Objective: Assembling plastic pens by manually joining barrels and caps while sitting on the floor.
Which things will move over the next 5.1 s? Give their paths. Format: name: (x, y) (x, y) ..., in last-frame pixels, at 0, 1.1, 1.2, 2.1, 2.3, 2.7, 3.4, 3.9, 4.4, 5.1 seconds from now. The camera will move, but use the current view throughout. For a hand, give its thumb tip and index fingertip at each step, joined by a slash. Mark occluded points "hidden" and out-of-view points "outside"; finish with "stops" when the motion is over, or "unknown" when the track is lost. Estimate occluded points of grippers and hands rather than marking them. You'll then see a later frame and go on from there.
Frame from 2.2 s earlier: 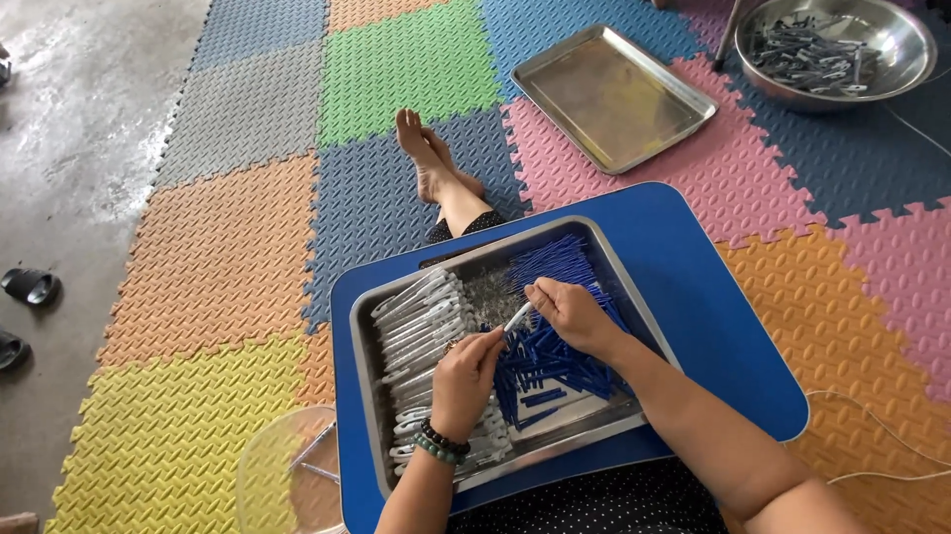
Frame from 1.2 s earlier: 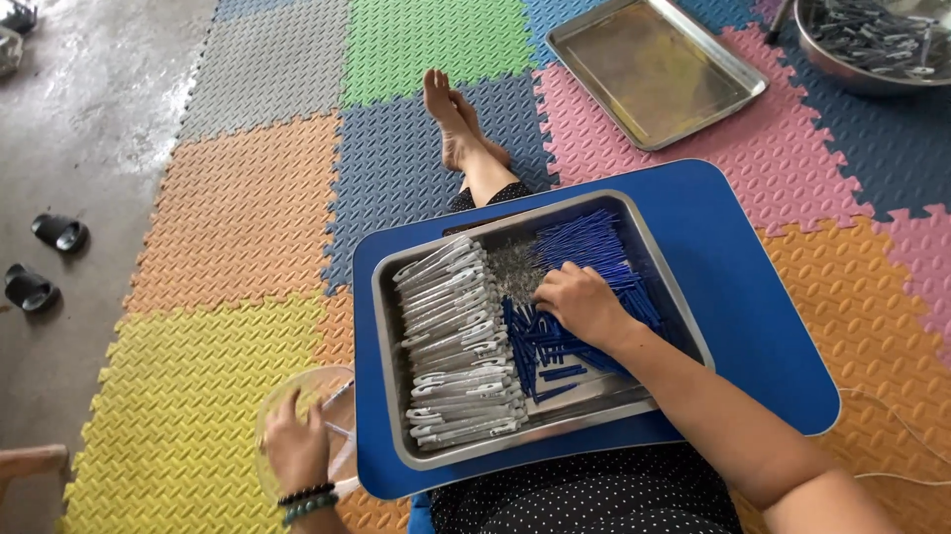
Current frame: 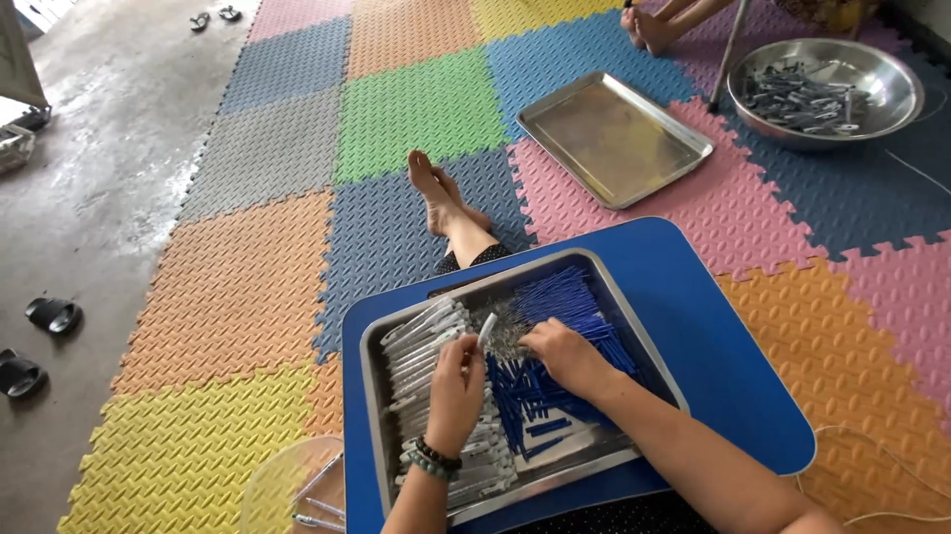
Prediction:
white pen barrel: (480, 341) (489, 357) (494, 359) (473, 352) (476, 346) (477, 345) (480, 349) (482, 350) (484, 352) (476, 354)
thin blue ink refill: hidden hidden hidden hidden hidden (544, 295) (532, 329) (527, 314) (526, 315) (496, 324)
left hand: (480, 356)/(482, 342) (480, 372)/(487, 355) (486, 374)/(493, 357) (473, 363)/(478, 345) (471, 364)/(474, 345) (472, 361)/(473, 343) (473, 363)/(478, 346) (477, 363)/(482, 345) (477, 367)/(482, 348) (469, 372)/(475, 349)
right hand: (534, 353)/(522, 344) (528, 317)/(528, 306) (523, 323)/(524, 311) (568, 308)/(568, 306) (572, 321)/(578, 317) (563, 300)/(558, 297) (554, 322)/(547, 321) (553, 309)/(548, 307) (556, 303)/(552, 305) (517, 327)/(510, 315)

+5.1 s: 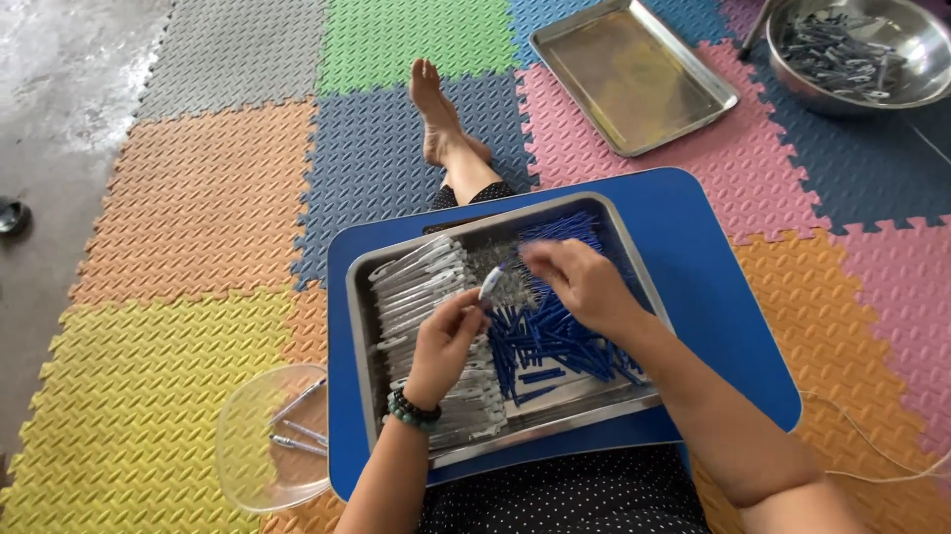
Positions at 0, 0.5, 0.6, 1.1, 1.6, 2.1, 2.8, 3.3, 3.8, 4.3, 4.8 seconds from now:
white pen barrel: (484, 295) (481, 288) (487, 289) (499, 293) (500, 298) (501, 293) (508, 297) (509, 302) (512, 304) (363, 300) hidden
blue pen plunger cap: hidden hidden (529, 258) (513, 254) (526, 272) (537, 265) (534, 281) hidden hidden hidden hidden
left hand: (476, 313)/(484, 290) (479, 309)/(483, 290) (485, 312)/(490, 294) (493, 311)/(499, 293) (489, 311)/(498, 290) (488, 308)/(493, 293) (493, 310)/(497, 298) (495, 316)/(500, 302) (497, 319)/(502, 306) (364, 313)/(364, 292) (340, 373)/(336, 357)
right hand: (532, 270)/(526, 257) (549, 291)/(543, 283) (540, 272)/(536, 264) (527, 261)/(522, 252) (537, 272)/(528, 271) (552, 251)/(546, 249) (537, 274)/(532, 284) (534, 274)/(539, 297) (534, 272)/(555, 310) (529, 288)/(532, 282) (521, 302)/(530, 295)

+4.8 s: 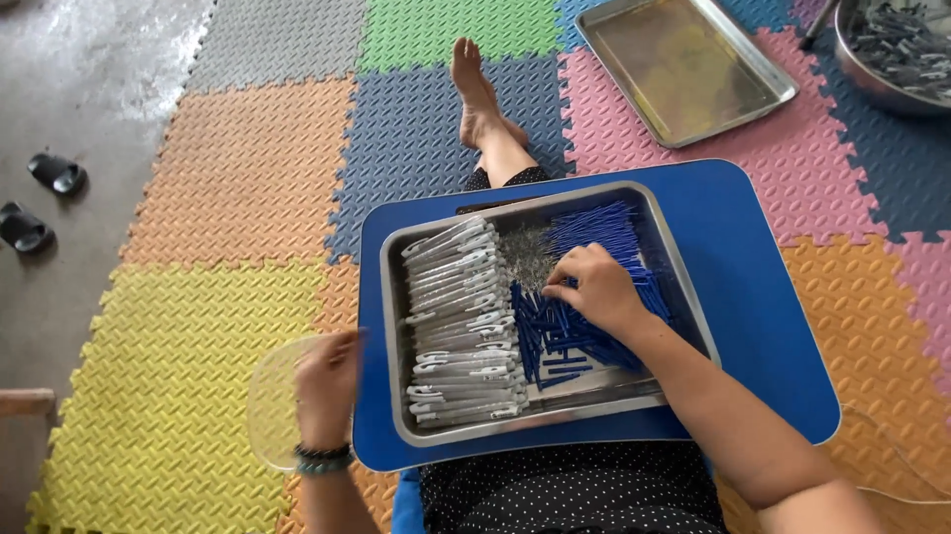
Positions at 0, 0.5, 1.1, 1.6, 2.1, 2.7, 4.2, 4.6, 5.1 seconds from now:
white pen barrel: hidden hidden (540, 286) (536, 284) (516, 285) (518, 279) (508, 282) (518, 283) (522, 287)
left hand: (364, 350)/(361, 334) (477, 336)/(484, 323) (535, 303)/(536, 284) (528, 302)/(529, 280) (515, 290)/(521, 271) (511, 294)/(518, 275) (500, 292)/(505, 273) (510, 295)/(517, 277) (514, 298)/(520, 284)
right hand: (546, 293)/(555, 287) (565, 267)/(561, 254) (563, 263)/(569, 256) (563, 275)/(564, 268) (625, 286)/(629, 278) (616, 263)/(611, 258) (563, 261)/(561, 255) (556, 270)/(552, 265) (567, 255)/(563, 257)

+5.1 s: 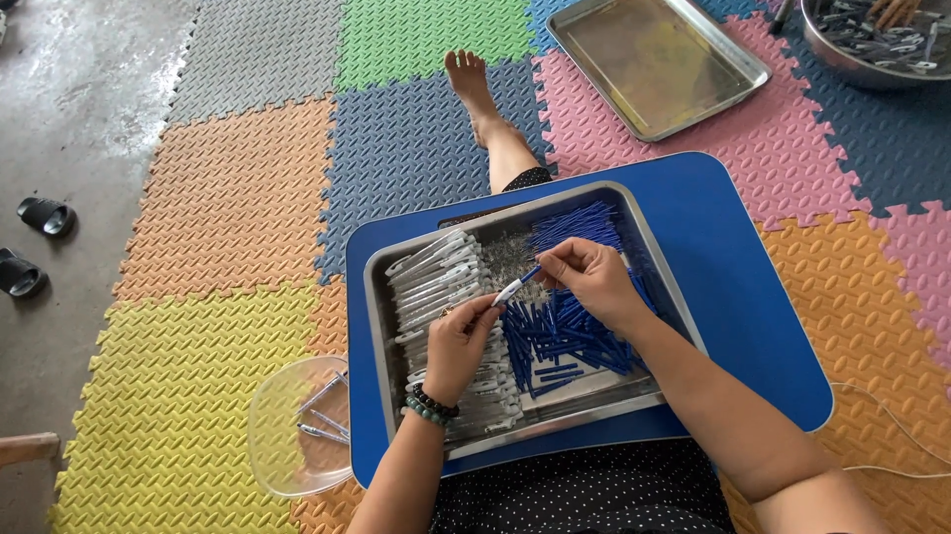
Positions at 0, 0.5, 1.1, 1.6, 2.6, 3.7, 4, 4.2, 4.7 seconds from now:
white pen barrel: hidden hidden hidden hidden hidden (446, 310) (438, 270) (458, 276) (481, 284)
left hand: (494, 308)/(498, 294) (495, 310)/(500, 297) (502, 315)/(506, 300) (505, 315)/(509, 300) (506, 312)/(509, 299) (443, 326)/(443, 310) (447, 288)/(435, 281) (442, 274)/(424, 261) (458, 284)/(450, 283)
right hand: (542, 261)/(539, 263) (537, 278)/(532, 281) (530, 280)/(537, 299) (531, 273)/(546, 304) (530, 261)/(559, 301) (548, 265)/(542, 257) (546, 262)/(547, 249) (536, 273)/(544, 262) (530, 282)/(538, 277)

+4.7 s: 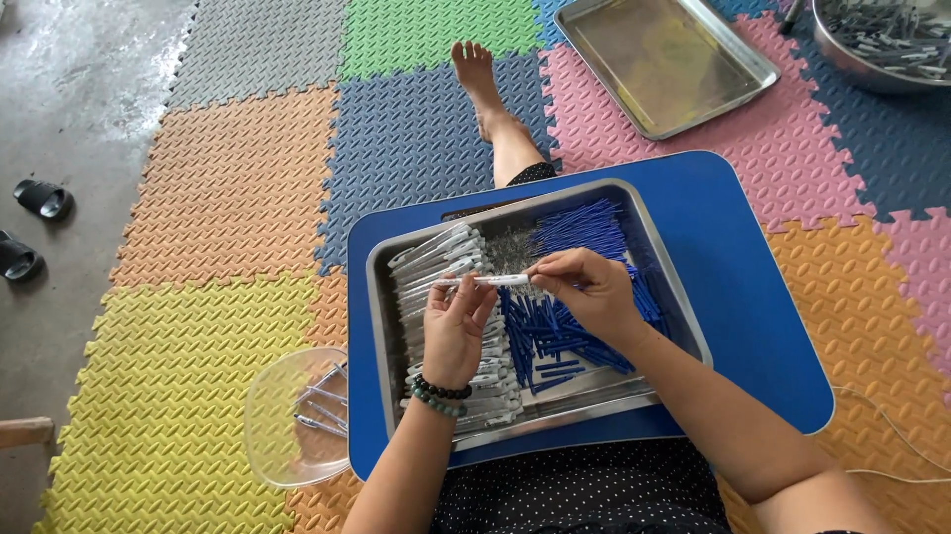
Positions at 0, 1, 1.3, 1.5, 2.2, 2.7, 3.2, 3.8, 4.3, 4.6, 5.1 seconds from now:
white pen barrel: (484, 280) (519, 283) (500, 277) (504, 292) (518, 298) (532, 303) (508, 309) (520, 320) (531, 324) (538, 328) (530, 301)
blue pen plunger cap: hidden hidden hidden hidden hidden hidden hidden (577, 247) (544, 276) (557, 269) (555, 267)
left hand: (461, 279)/(453, 279) (521, 311)/(522, 286) (499, 301)/(498, 278) (502, 305)/(498, 276) (512, 313)/(516, 289) (519, 325)/(528, 300) (505, 313)/(492, 273) (519, 326)/(501, 267) (531, 338)/(528, 277) (537, 346)/(539, 284) (521, 317)/(525, 301)
right hand: (534, 279)/(542, 274) (572, 251)/(570, 246) (588, 280)/(589, 269) (585, 273)/(588, 268) (579, 249)/(569, 244) (564, 258)/(545, 255) (579, 291)/(583, 285) (582, 234)/(569, 231) (552, 267)/(549, 274) (553, 275)/(561, 255) (572, 254)/(568, 242)

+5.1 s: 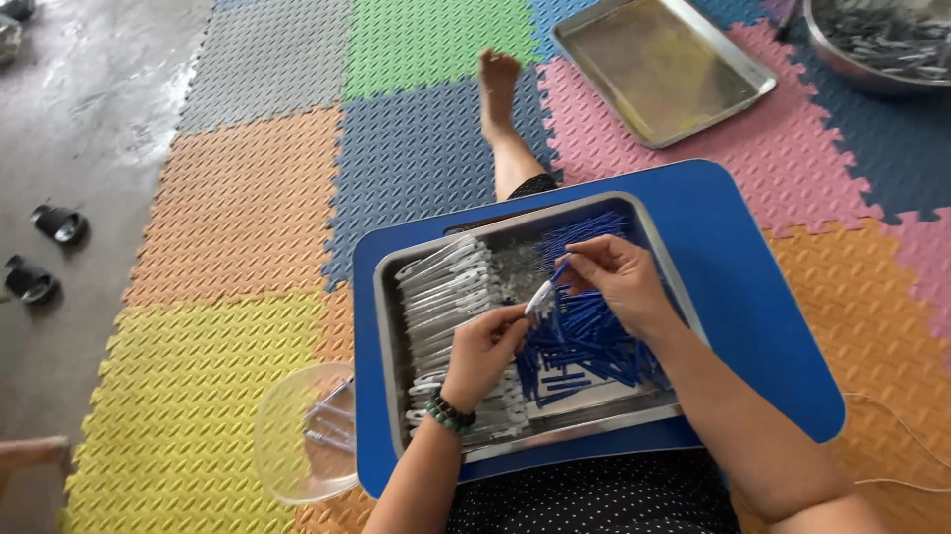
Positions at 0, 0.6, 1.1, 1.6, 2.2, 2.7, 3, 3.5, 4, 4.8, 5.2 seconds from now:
white pen barrel: (532, 307) (522, 298) (522, 300) (527, 302) (521, 298) (509, 298) (319, 340) hidden hidden hidden hidden
white pen barrel: hidden hidden hidden hidden hidden hidden hidden hidden (466, 330) (526, 307) (522, 306)
left hand: (523, 323)/(527, 307) (509, 313)/(513, 303) (511, 312)/(515, 302) (512, 312)/(519, 301) (504, 308)/(511, 296) (495, 313)/(502, 303) (318, 358)/(315, 345) (454, 367)/(458, 354) (470, 343)/(468, 328) (517, 318)/(524, 299) (513, 315)/(523, 298)
right hand: (573, 260)/(569, 248) (560, 270)/(557, 272) (547, 276)/(548, 293) (549, 272)/(566, 303) (541, 271)/(542, 286) (548, 267)/(543, 275) (540, 295)/(540, 291) (536, 306)/(539, 301) (544, 297)/(538, 287) (547, 280)/(555, 269) (537, 294)/(537, 288)

